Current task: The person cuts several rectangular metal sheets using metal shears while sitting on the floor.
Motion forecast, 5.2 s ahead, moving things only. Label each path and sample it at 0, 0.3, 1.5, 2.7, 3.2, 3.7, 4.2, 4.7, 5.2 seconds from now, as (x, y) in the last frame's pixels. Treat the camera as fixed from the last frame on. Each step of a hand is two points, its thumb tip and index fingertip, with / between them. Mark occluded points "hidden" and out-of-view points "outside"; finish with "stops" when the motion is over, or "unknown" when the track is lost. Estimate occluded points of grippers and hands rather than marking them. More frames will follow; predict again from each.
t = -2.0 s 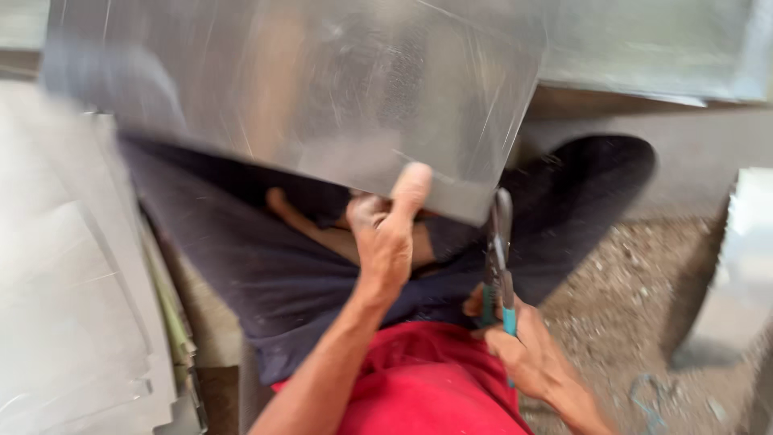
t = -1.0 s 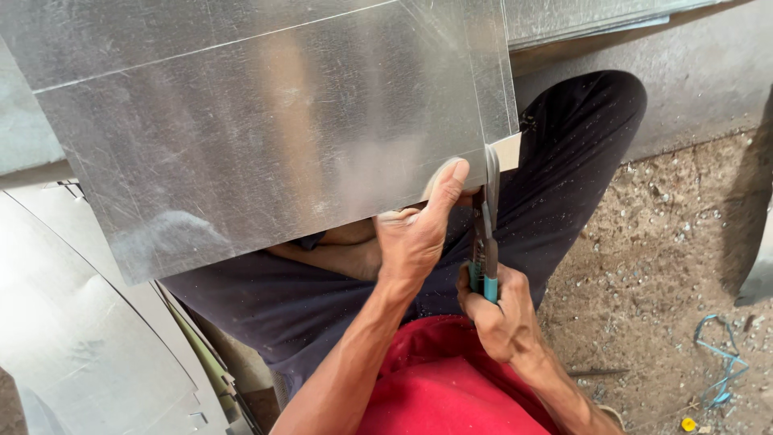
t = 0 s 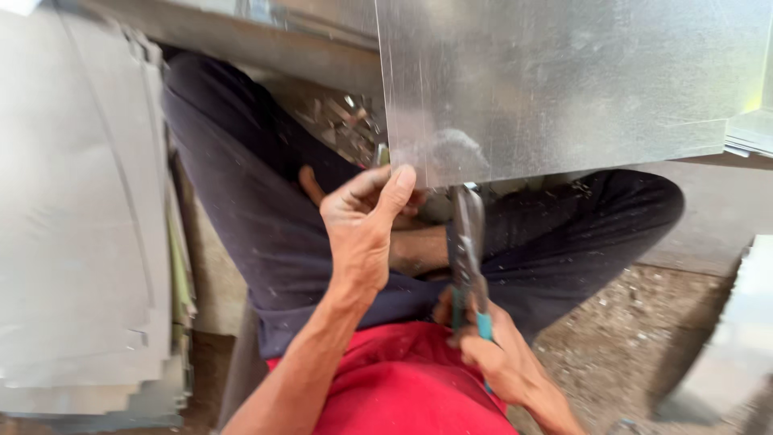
metal shears with teal handles: (469, 266) (450, 243) (535, 262) (514, 255) (479, 249) (480, 264) (456, 265) (457, 245) (479, 259)
rectangular metal sheet: (568, 79) (570, 85) (329, 86) (266, 25) outside stops
rectangular metal sheet: (709, 94) (709, 94) (709, 94) (709, 94) (709, 94) outside (564, 68) (563, 83) (456, 79)
left hand: (401, 180)/(405, 175) (412, 178)/(415, 172) (536, 194)/(529, 180) (527, 215)/(519, 201) (215, 109)/(226, 77) (340, 63)/(332, 47) (400, 194)/(405, 183) (405, 198)/(408, 184) (377, 137)/(387, 188)
right hand: (466, 337)/(447, 311) (444, 316)/(428, 279) (514, 318)/(498, 274) (516, 313)/(512, 302) (474, 294)/(473, 288) (479, 314)/(470, 305) (454, 341)/(430, 307) (462, 319)/(451, 303) (498, 330)/(473, 298)

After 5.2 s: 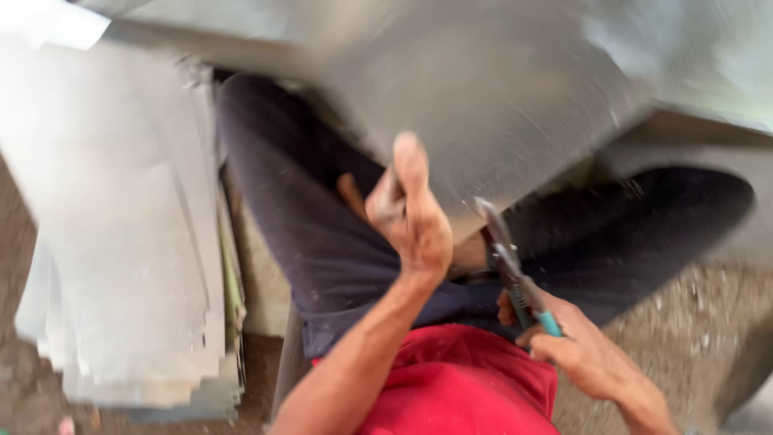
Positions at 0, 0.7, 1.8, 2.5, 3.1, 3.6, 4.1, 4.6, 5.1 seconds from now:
metal shears with teal handles: (510, 268) (548, 274) (510, 280) (497, 264) (515, 275) (563, 274) (565, 270) (563, 275) (505, 275)
rectangular metal sheet: (483, 91) (347, 107) (533, 98) (598, 102) (515, 98) (359, 112) (360, 111) (338, 88) (546, 65)
left hand: (404, 152)/(415, 200) (538, 215)/(530, 197) (356, 180)/(345, 169) (443, 216)/(450, 208) (428, 151)/(435, 197) (560, 213)/(555, 197) (563, 213)/(556, 199) (491, 211)/(482, 197) (350, 182)/(355, 187)
right hand: (530, 340)/(504, 308) (532, 338)/(517, 311) (514, 344)/(507, 341) (509, 337)/(489, 298) (536, 339)/(513, 316) (534, 336)/(519, 293) (542, 316)/(537, 320) (554, 331)/(550, 328) (505, 342)/(497, 336)

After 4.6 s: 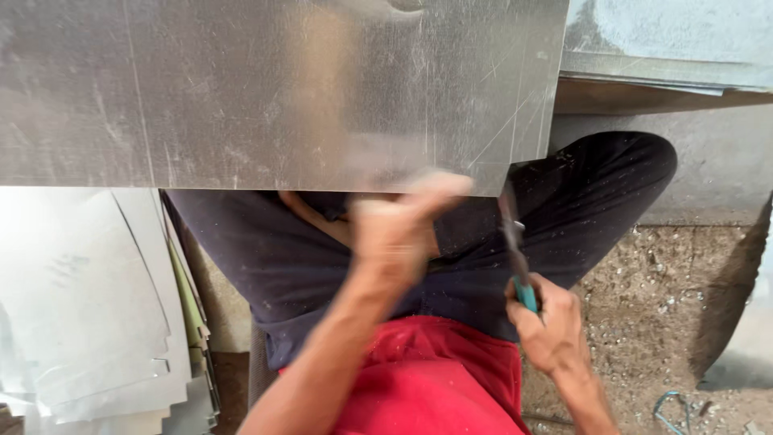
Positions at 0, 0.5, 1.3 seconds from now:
metal shears with teal handles: (516, 251) (458, 258) (383, 226)
rectangular metal sheet: (278, 94) (441, 57) (382, 68)
left hand: (426, 196)/(417, 183) (287, 185)/(295, 189) (297, 182)/(302, 170)
right hand: (513, 308)/(510, 305) (464, 324)/(458, 320) (387, 298)/(383, 291)

